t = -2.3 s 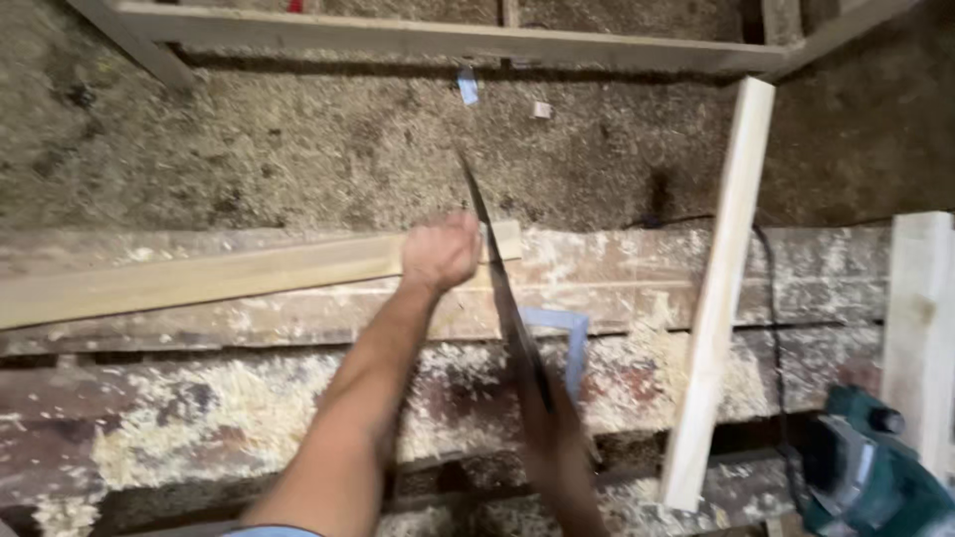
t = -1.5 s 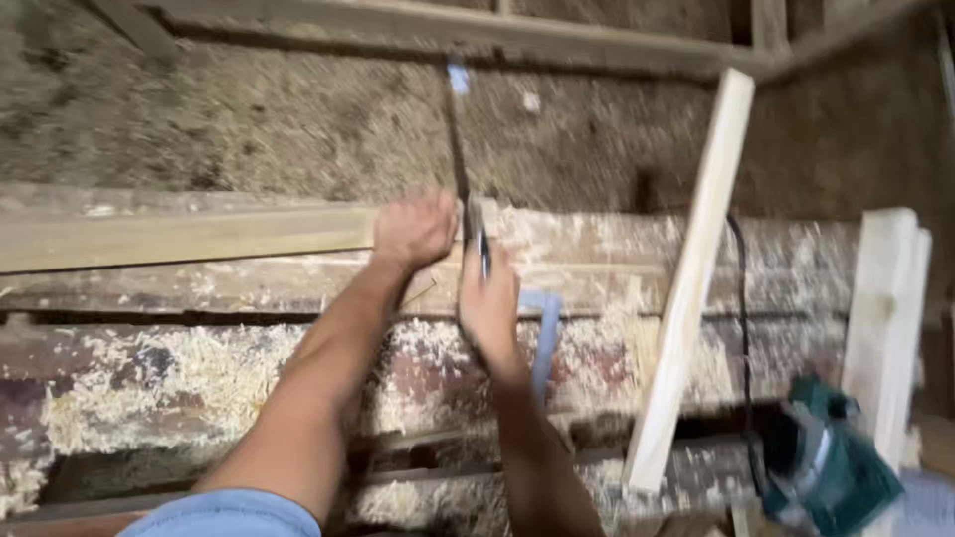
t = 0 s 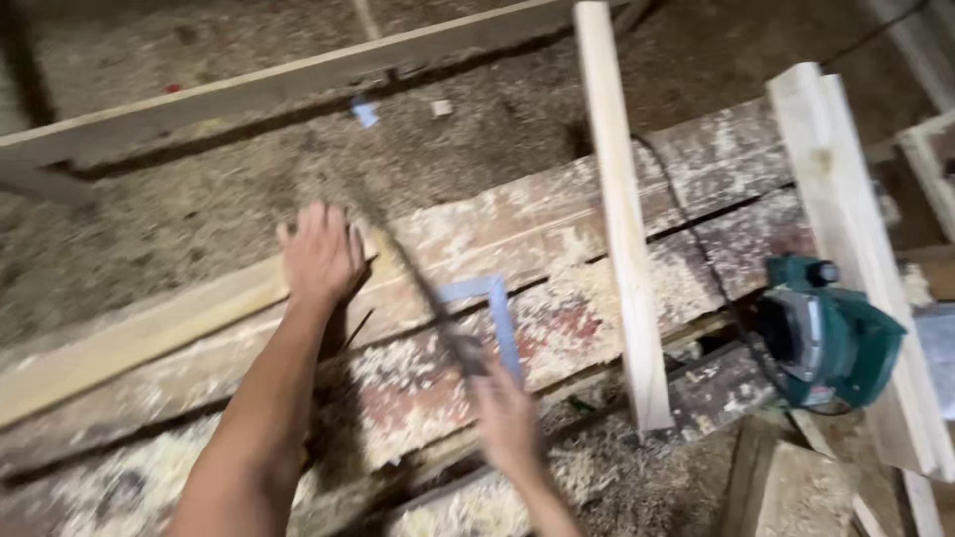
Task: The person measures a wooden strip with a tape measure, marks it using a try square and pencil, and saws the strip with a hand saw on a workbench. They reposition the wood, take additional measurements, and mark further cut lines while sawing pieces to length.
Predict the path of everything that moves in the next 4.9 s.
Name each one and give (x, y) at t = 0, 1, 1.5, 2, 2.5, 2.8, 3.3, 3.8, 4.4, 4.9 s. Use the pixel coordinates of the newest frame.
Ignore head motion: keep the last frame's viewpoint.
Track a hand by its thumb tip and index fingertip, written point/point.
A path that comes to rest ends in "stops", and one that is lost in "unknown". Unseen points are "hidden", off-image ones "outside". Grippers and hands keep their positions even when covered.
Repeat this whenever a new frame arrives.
hand saw: (425, 295) (524, 228) stops
pale wooden strip: (164, 325) (126, 342) (242, 364) (554, 187) (616, 172) (620, 222) stops
pale wooden strip: hidden hidden hidden hidden hidden outside outside outside outside (94, 364)
orange pencil: hidden (478, 350) (434, 343) (623, 334) (635, 307) (475, 342) (253, 458) hidden hidden hidden
left hand: (358, 234)/(341, 227) (247, 334)/(207, 283) (349, 395)/(357, 342) (553, 320)/(603, 277) (549, 314)/(547, 277) (432, 367)/(419, 338) outside/(88, 518) outside (204, 523)/(215, 461) (280, 337)/(247, 294)
right hand: (471, 372)/(465, 347) (491, 361)/(484, 346) (422, 421)/(442, 350) (574, 371)/(613, 345) (602, 331)/(622, 309) (486, 355)/(471, 325) (259, 475)/(237, 447) outside outside/(306, 482) (493, 357)/(523, 340)

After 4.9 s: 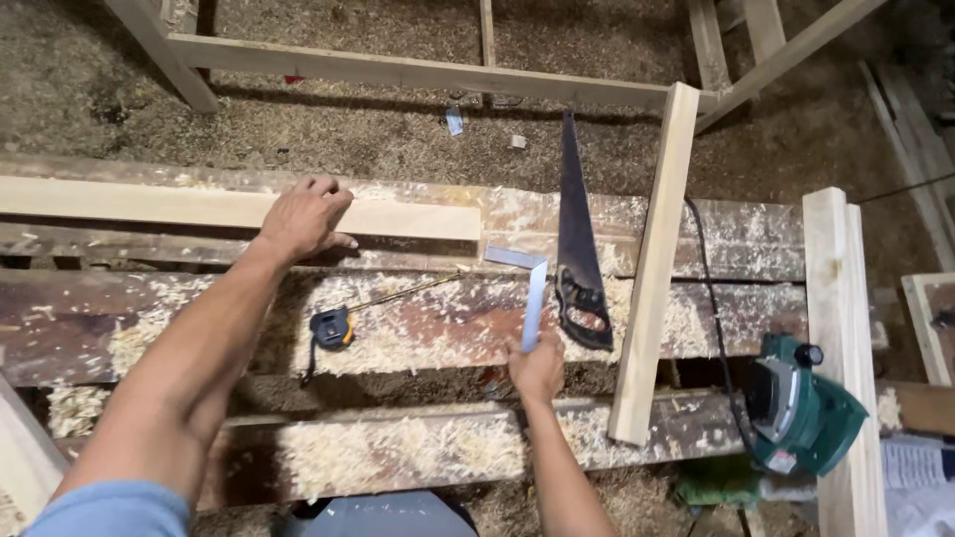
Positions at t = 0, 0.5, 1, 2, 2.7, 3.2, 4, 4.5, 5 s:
pale wooden strip: (224, 209) (248, 213) (260, 216) (228, 204) outside (261, 234) (274, 218) (295, 220) (272, 209)
metal try square: (536, 291) (533, 293) (558, 291) (414, 205) (512, 160) (538, 269) (492, 251) (498, 257) (519, 259)
orange pencil: hidden hidden hidden hidden hidden hidden hidden (519, 271) (490, 281)
left hand: (357, 249)/(347, 207) (427, 257)/(423, 208) (433, 248)/(437, 197) (270, 184)/(217, 225) (332, 22)/outside (339, 266)/(345, 219) (484, 249)/(479, 223) (486, 256)/(486, 227) (458, 268)/(456, 226)
right hand: (510, 339)/(538, 336) (514, 321)/(536, 322) (536, 303)/(563, 306) (427, 238)/(440, 227) (500, 190)/(514, 190) (526, 282)/(537, 284) (494, 286)/(507, 278) (518, 284)/(524, 259) (500, 292)/(524, 273)

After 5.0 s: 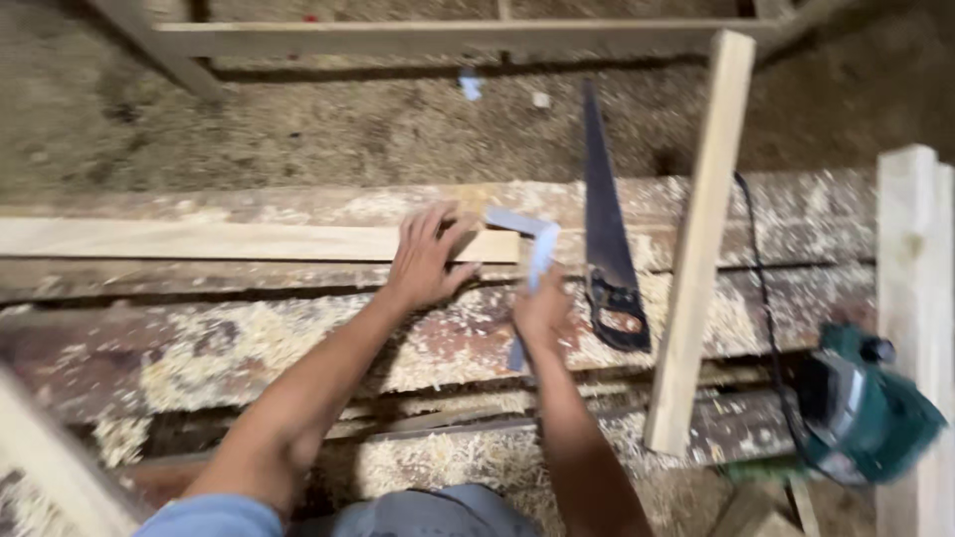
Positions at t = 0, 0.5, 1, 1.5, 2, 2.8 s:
metal try square: (539, 260) (527, 277) stops
orange pencil: (509, 276) (475, 291) (528, 238) hidden hidden hidden
black and yellow tape measure: hidden (333, 337) (243, 253) (67, 259) (61, 274) (109, 269)
left hand: (472, 268)/(467, 223) (367, 329)/(357, 311) (271, 239)/(277, 212) (117, 237)/(126, 224) (124, 264)/(134, 242) (146, 261)/(152, 228)
right hand: (522, 285)/(548, 262) (477, 284)/(468, 272) (512, 230)/(522, 219) (403, 255)/(412, 215) (468, 257)/(475, 215) (481, 240)/(493, 204)

